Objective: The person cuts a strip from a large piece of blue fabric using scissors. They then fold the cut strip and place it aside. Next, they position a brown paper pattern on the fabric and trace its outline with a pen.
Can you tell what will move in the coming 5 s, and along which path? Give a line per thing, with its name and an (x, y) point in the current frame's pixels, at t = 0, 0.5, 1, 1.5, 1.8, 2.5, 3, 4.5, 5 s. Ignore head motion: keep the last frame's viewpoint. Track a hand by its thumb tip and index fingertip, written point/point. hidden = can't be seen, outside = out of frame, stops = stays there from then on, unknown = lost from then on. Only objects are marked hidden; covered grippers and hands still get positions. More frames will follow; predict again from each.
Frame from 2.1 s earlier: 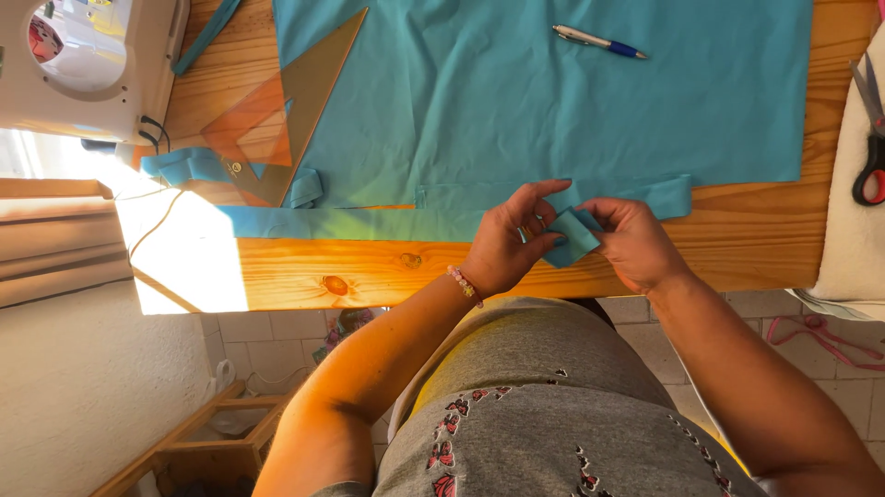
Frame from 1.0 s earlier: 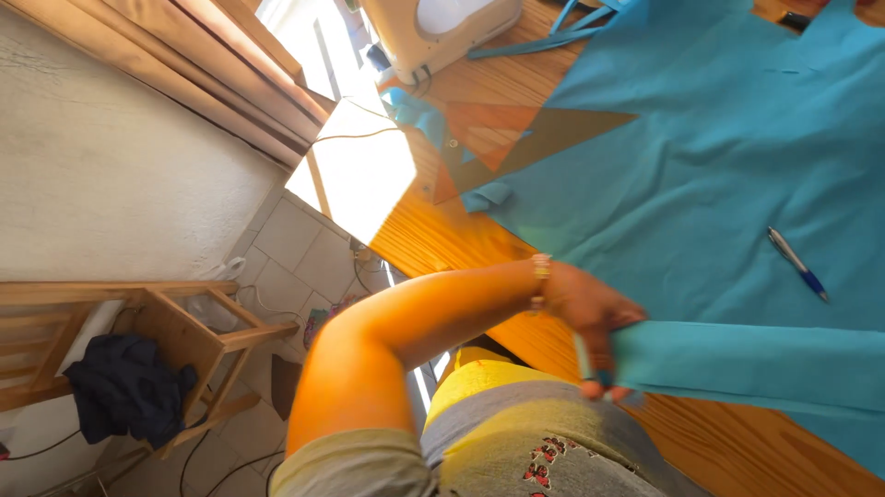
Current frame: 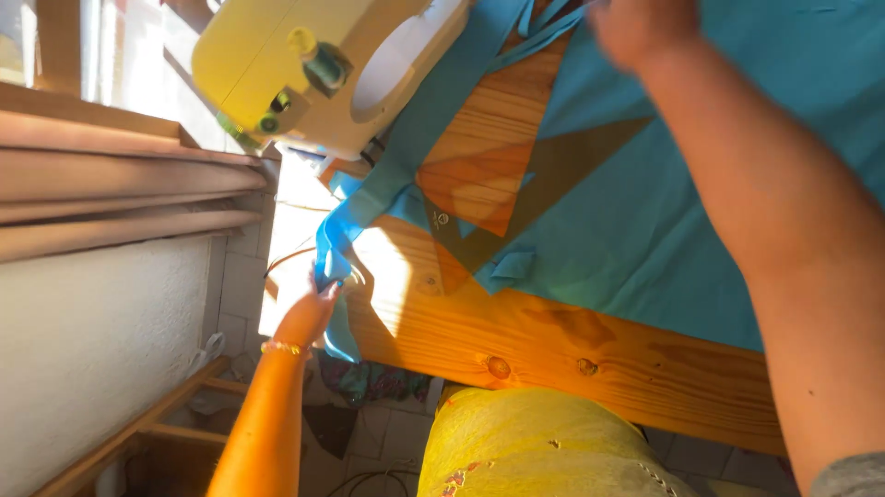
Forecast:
orange transparent set square: (509, 186) (494, 206) (609, 178) (502, 81) (519, 75) (515, 91) stops
blue and silver pen: (847, 246) (847, 246) (847, 246) (847, 246) (847, 246) (872, 246) outside hidden hidden
left hand: (340, 290)/(312, 265) (345, 287)/(307, 247) (344, 275)/(304, 254) (404, 297)/(377, 255) (488, 308)/(488, 280) (526, 255)/(517, 251) (531, 286)/(523, 260) (545, 282)/(539, 268) (516, 275)/(504, 262)

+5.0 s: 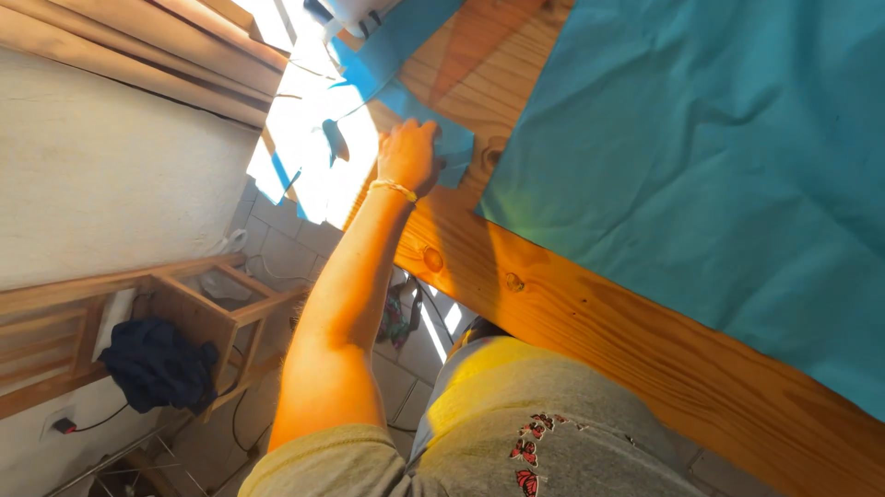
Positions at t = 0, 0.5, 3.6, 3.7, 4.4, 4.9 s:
large piece of blue fabric: hidden (811, 156) outside outside (744, 257) (717, 272)
left hand: (444, 152)/(437, 138) (518, 171)/(512, 169) (656, 103)/outside (593, 211)/(633, 162) (506, 267)/(531, 252) (486, 322)/(499, 298)

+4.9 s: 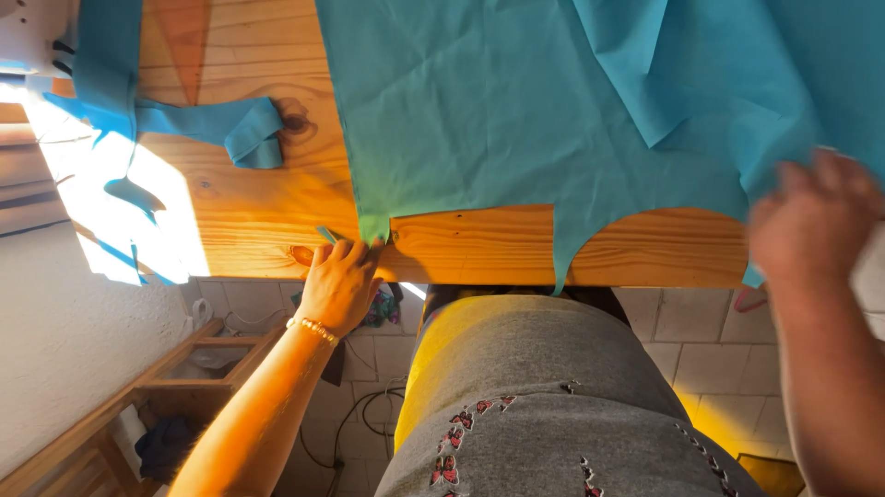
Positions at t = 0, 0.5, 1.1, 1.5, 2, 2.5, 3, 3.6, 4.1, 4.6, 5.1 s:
large piece of blue fabric: (595, 97) (621, 44) stops
brown paper pattern: hidden hidden hidden outside outside outside (577, 80) (466, 137) (457, 149) stops
left hand: (381, 277)/(379, 249) (444, 181)/(397, 115) (434, 201)/(389, 134) (474, 187)/(430, 108) (577, 154)/(522, 93) (604, 163)/(556, 97) (458, 199)/(513, 171) (398, 196)/(390, 197) (391, 210)/(379, 214) (475, 193)/(471, 136) (480, 201)/(465, 131)
right hand: (777, 199)/(788, 169) (543, 196)/(576, 124) (546, 218)/(592, 146) (638, 205)/(680, 151) outside outside (658, 138)/(679, 122) (535, 173)/(528, 154) (525, 179)/(524, 159) (523, 182)/(520, 166) (524, 188)/(526, 173)

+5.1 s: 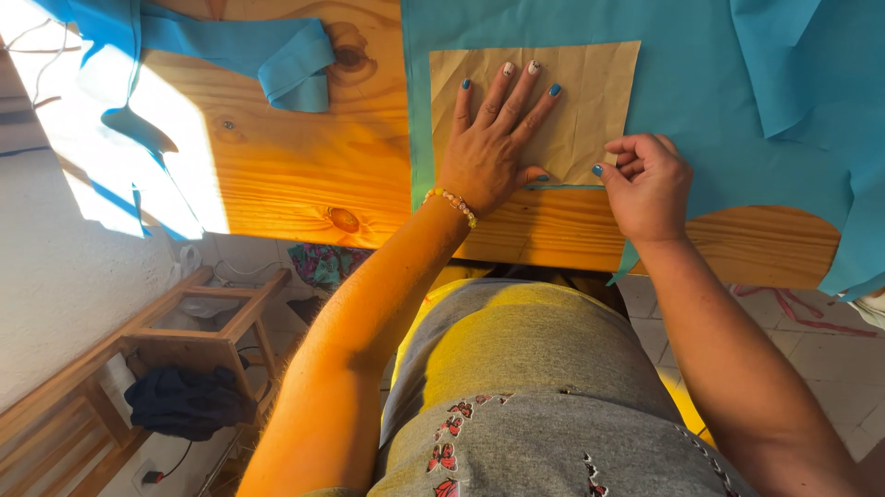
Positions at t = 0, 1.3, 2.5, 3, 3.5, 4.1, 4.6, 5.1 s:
large piece of blue fabric: (684, 97) (684, 97) (684, 97) (684, 97) (684, 97) outside (701, 41) (701, 41)
left hand: (553, 177)/(555, 93) (542, 169)/(521, 73) (586, 129)/(606, 84) (594, 120)/(612, 62) (614, 139)/(635, 68) (629, 137)/(646, 69) (628, 142)/(641, 71) (620, 158)/(628, 68)
right hand: (602, 165)/(610, 149) (539, 134)/(584, 63) (559, 140)/(600, 68) (583, 138)/(607, 78) (788, 152)/(873, 101) (879, 124)/outside outside outside

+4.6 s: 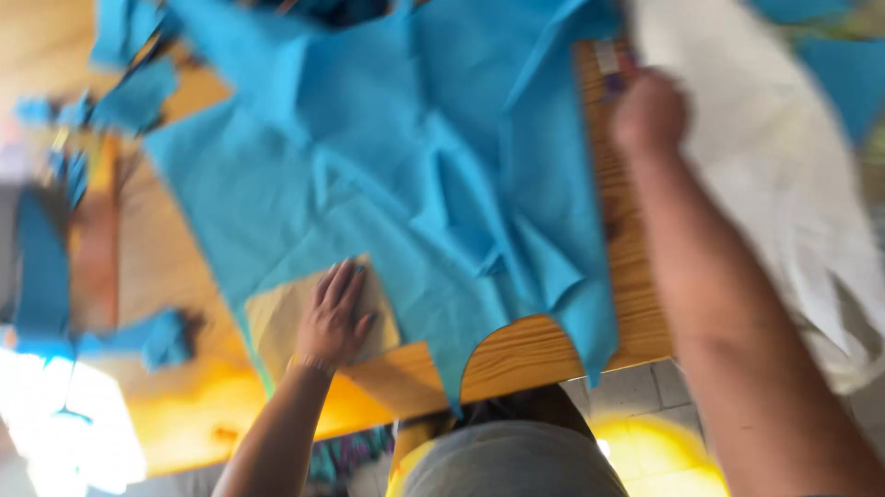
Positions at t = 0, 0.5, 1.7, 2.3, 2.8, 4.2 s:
blue and silver pen: (610, 69) (497, 255) (354, 380) (363, 380) (336, 316) (340, 282)
left hand: (375, 312)/(360, 268) (377, 323)/(354, 267) (387, 339)/(350, 269) stops
right hand: (620, 89)/(635, 92) (509, 258)/(514, 251) (392, 351)/(389, 359) (396, 354)/(396, 358) (363, 298)/(365, 282) (360, 264)/(366, 258)

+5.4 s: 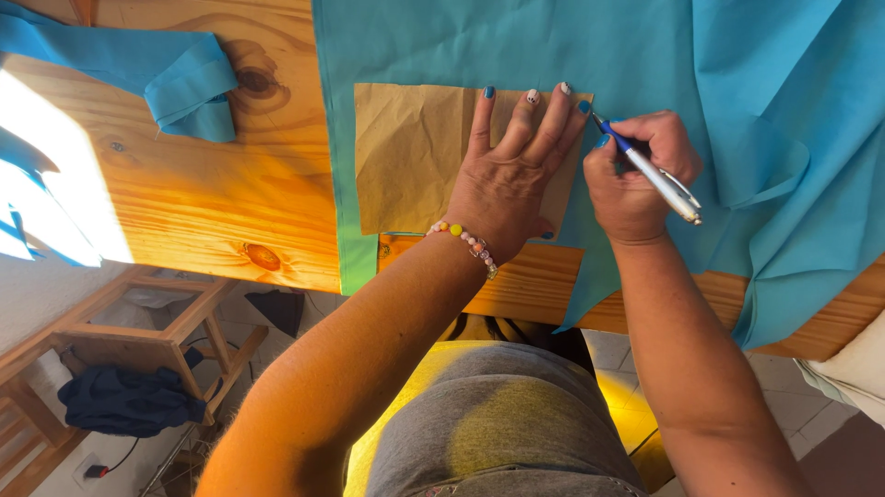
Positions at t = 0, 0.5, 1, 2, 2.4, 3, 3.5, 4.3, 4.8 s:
orange transparent set square: (83, 11) (83, 11) (83, 11) (83, 11) (83, 11) (83, 11) (83, 11) outside hidden
blue and silver pen: (646, 167) (709, 271) outside outside outside outside outside outside outside
left hand: (541, 233)/(583, 112) (552, 238)/(597, 117) (557, 240)/(613, 114) (562, 242)/(604, 122) (564, 244)/(606, 123) (554, 237)/(598, 120) (560, 241)/(594, 123) (557, 162)/(580, 108) (553, 212)/(565, 108)
right hand: (613, 134)/(619, 130) (700, 238)/(678, 221) outside outside (876, 150)/outside outside (481, 17)/outside outside outside

